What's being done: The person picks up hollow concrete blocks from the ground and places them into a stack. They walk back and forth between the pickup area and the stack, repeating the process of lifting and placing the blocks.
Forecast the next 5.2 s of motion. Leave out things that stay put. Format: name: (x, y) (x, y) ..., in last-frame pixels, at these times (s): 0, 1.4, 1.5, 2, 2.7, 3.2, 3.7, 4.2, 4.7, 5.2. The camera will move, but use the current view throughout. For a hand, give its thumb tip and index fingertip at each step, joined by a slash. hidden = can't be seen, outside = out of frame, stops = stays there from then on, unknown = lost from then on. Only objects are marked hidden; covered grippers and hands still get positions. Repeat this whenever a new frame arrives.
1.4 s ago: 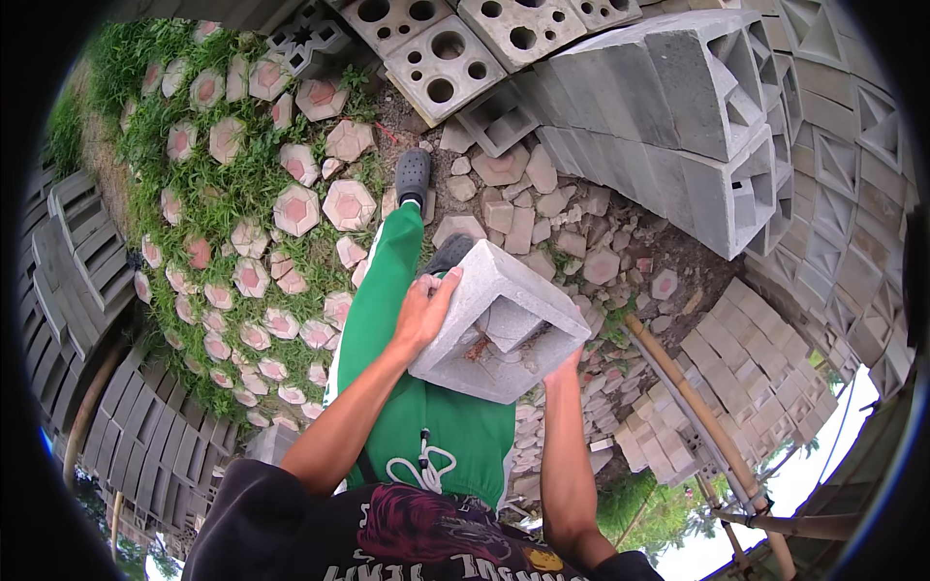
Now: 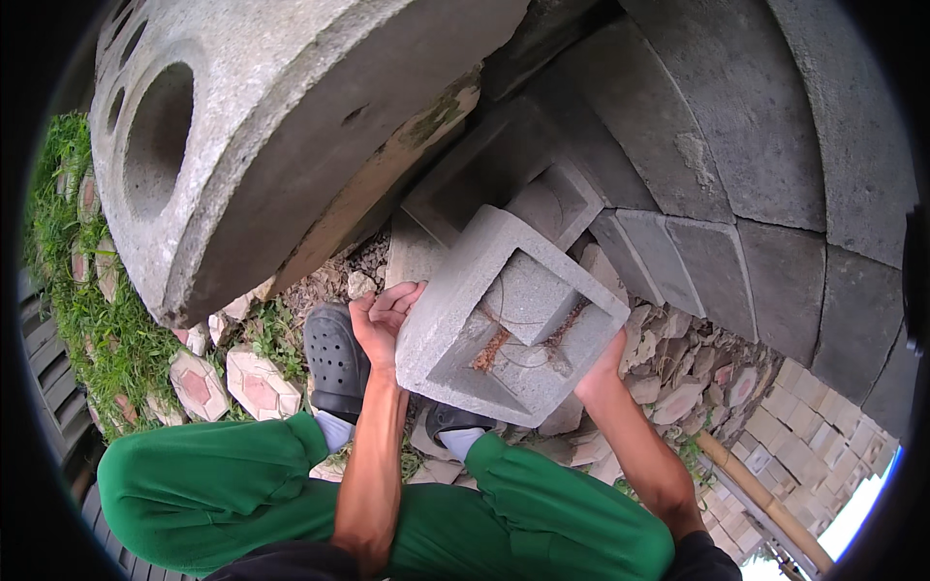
square hollow concrete block: (511, 317) (514, 264) (518, 257) (517, 259) (511, 267) (511, 268) (520, 247) (523, 232) (512, 218) (511, 196)
left hand: (364, 292)/(412, 281) (371, 266)/(405, 244) (374, 259)/(411, 236) (379, 276)/(405, 236) (376, 281)/(411, 244) (395, 291)/(438, 257) (393, 270)/(445, 234) (396, 246)/(441, 213) (386, 219)/(438, 191) (395, 188)/(446, 163)
right hand: (608, 298)/(577, 279) (612, 283)/(578, 258) (612, 280)/(579, 257) (606, 317)/(571, 288) (596, 328)/(572, 298) (513, 391)/(547, 332) (497, 358)/(527, 323) (506, 346)/(546, 305) (499, 332)/(546, 289) (500, 304)/(572, 259)

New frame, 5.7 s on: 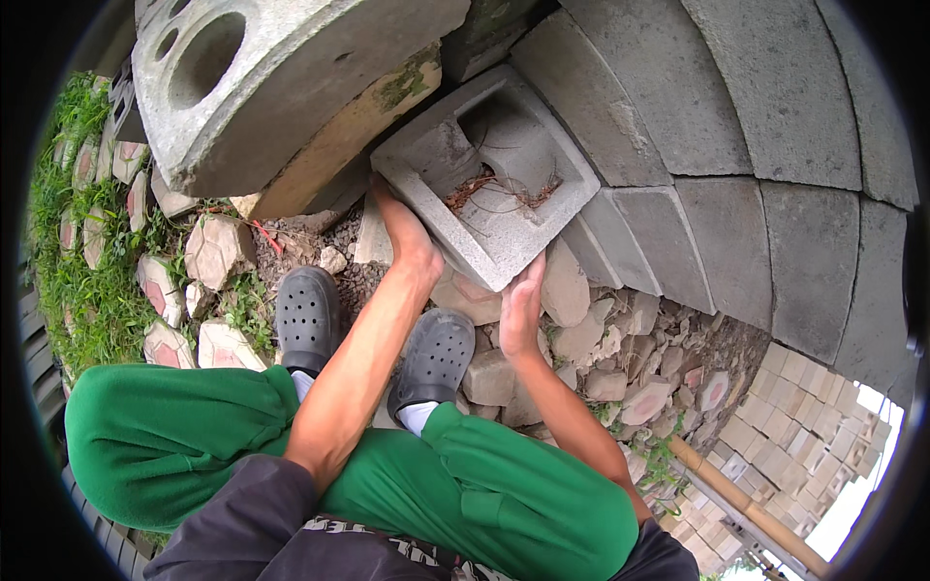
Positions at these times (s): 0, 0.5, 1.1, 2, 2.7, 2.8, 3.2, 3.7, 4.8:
small pale stone: (333, 260) (333, 260) (333, 260) (333, 260) (333, 260) (333, 260) (330, 258) (327, 256) (334, 281)
left hand: (372, 173)/(418, 156) (396, 219)/(400, 212) (462, 200)/(407, 200) (472, 228)/(409, 210) (469, 215)/(408, 192) (466, 212)/(407, 187) (349, 205)/(365, 205) (335, 267)/(324, 239) (391, 289)/(374, 285)
right hand: (530, 280)/(533, 232) (583, 248)/(544, 222) (526, 217)/(553, 198) (527, 239)/(556, 222) (521, 215)/(548, 210) (529, 210)/(550, 206) (499, 272)/(490, 276) (398, 309)/(405, 308) (418, 302)/(413, 274)

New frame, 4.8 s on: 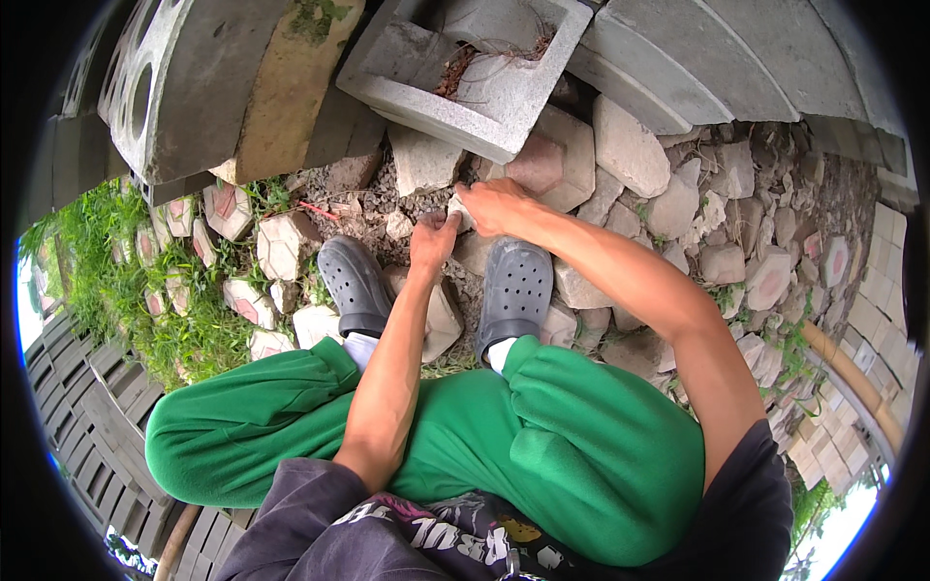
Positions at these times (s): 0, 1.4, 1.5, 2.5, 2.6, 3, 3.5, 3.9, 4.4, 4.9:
small pale stone: (398, 225) (397, 220) (397, 219) (426, 154) (427, 155) (433, 154) (456, 164) (481, 170) (477, 167) (472, 174)
left hand: (455, 214)/(441, 217) (411, 228)/(390, 212) (414, 229)/(396, 217) (432, 152)/(423, 156) (432, 150)/(422, 151) (445, 158)/(417, 152) (472, 174)/(440, 157) (492, 180)/(464, 168) (478, 181)/(465, 168) (462, 183)/(456, 175)
right hand: (484, 216)/(471, 190) (461, 226)/(464, 213) (462, 226)/(465, 215) (455, 198)/(459, 199) (458, 199)/(462, 200) (467, 200)/(472, 200) (479, 205)/(484, 204) (503, 191)/(502, 179) (496, 186)/(495, 187) (500, 195)/(500, 196)

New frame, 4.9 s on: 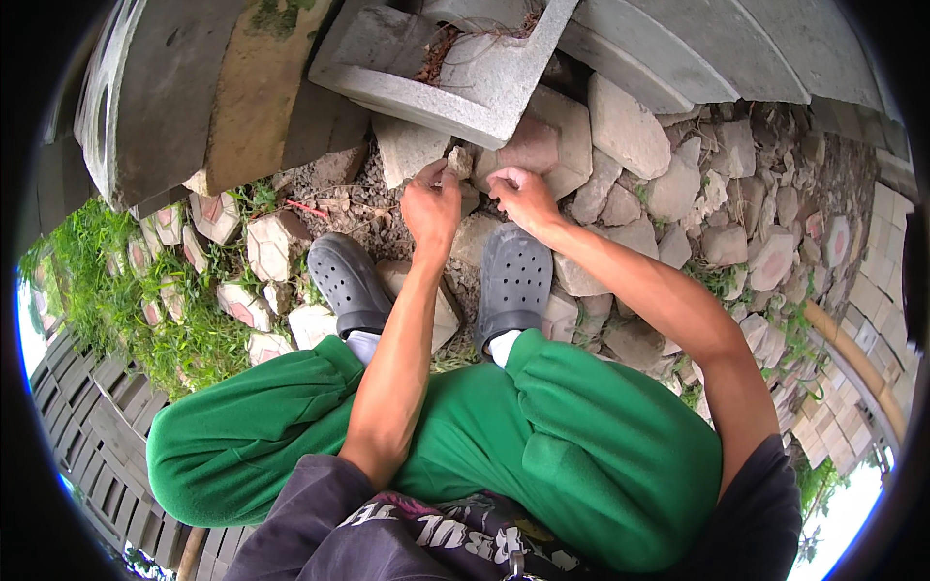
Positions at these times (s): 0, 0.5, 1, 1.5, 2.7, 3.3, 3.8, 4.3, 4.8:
small pale stone: (459, 161) (469, 161) (475, 154) (477, 155) (479, 151) (473, 152) hidden hidden hidden
left hand: (450, 171)/(443, 164) (455, 159)/(453, 149) (466, 161)/(455, 148) (465, 155)/(448, 147) (478, 158)/(465, 158) stops
right hand: (490, 181)/(491, 182) (476, 177)/(489, 172) (483, 164)/(495, 167) (483, 172)/(501, 160) (499, 162)/(509, 160) (489, 169)/(515, 173) (482, 148)/(498, 65) (456, 126)/(465, 88) (456, 129)/(466, 85)

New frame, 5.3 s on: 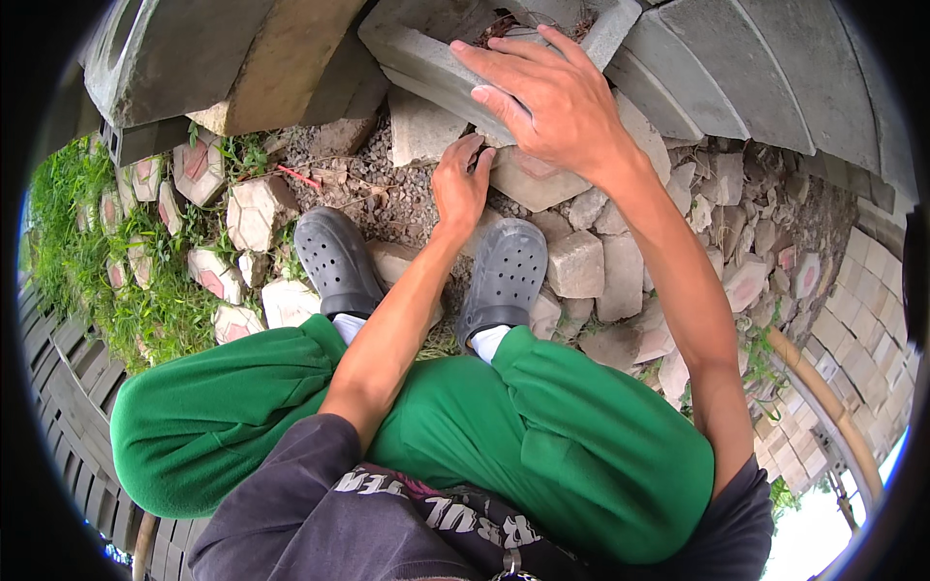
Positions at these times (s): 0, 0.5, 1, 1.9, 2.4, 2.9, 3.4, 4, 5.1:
left hand: (489, 154)/(480, 142) (485, 154)/(481, 145) (489, 157)/(484, 143) (492, 159)/(484, 145) (494, 159)/(491, 145) (518, 262)/(516, 255) (427, 499)/(454, 497) outside outside
right hand: (484, 95)/(470, 53) (479, 100)/(462, 55) (468, 117)/(464, 57) (484, 77)/(477, 54) (485, 83)/(476, 61) (494, 202)/(485, 119) (416, 492)/(441, 499) outside outside

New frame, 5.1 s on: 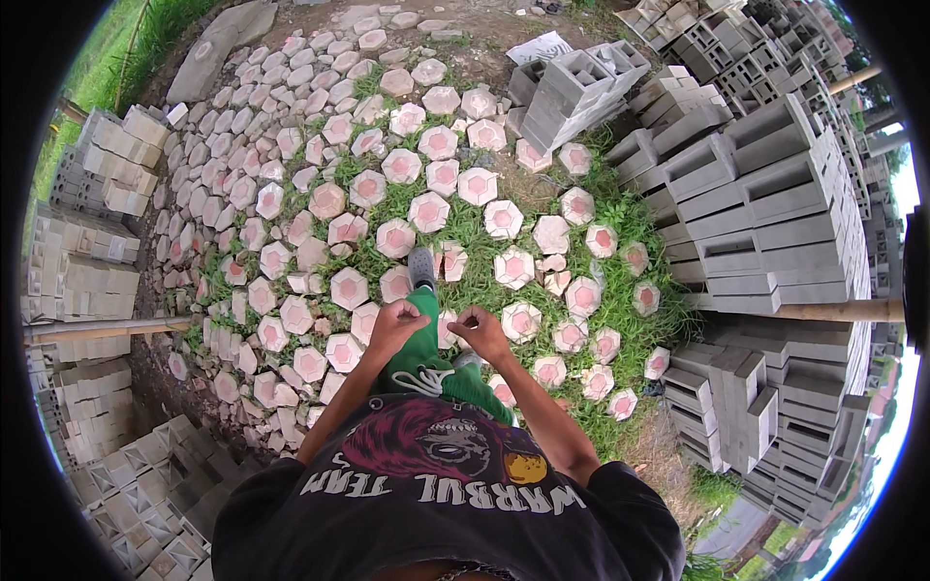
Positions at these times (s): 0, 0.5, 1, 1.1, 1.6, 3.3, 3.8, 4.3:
left hand: (426, 318)/(416, 317) (363, 170)/(356, 180) (362, 139)/(357, 147) (371, 131)/(367, 138) (372, 52)/(374, 60) outside outside outside
right hand: (451, 327)/(462, 325) (464, 207)/(473, 225) (429, 134)/(434, 155) (424, 117)/(429, 136) (431, 39)/(438, 42) outside outside outside

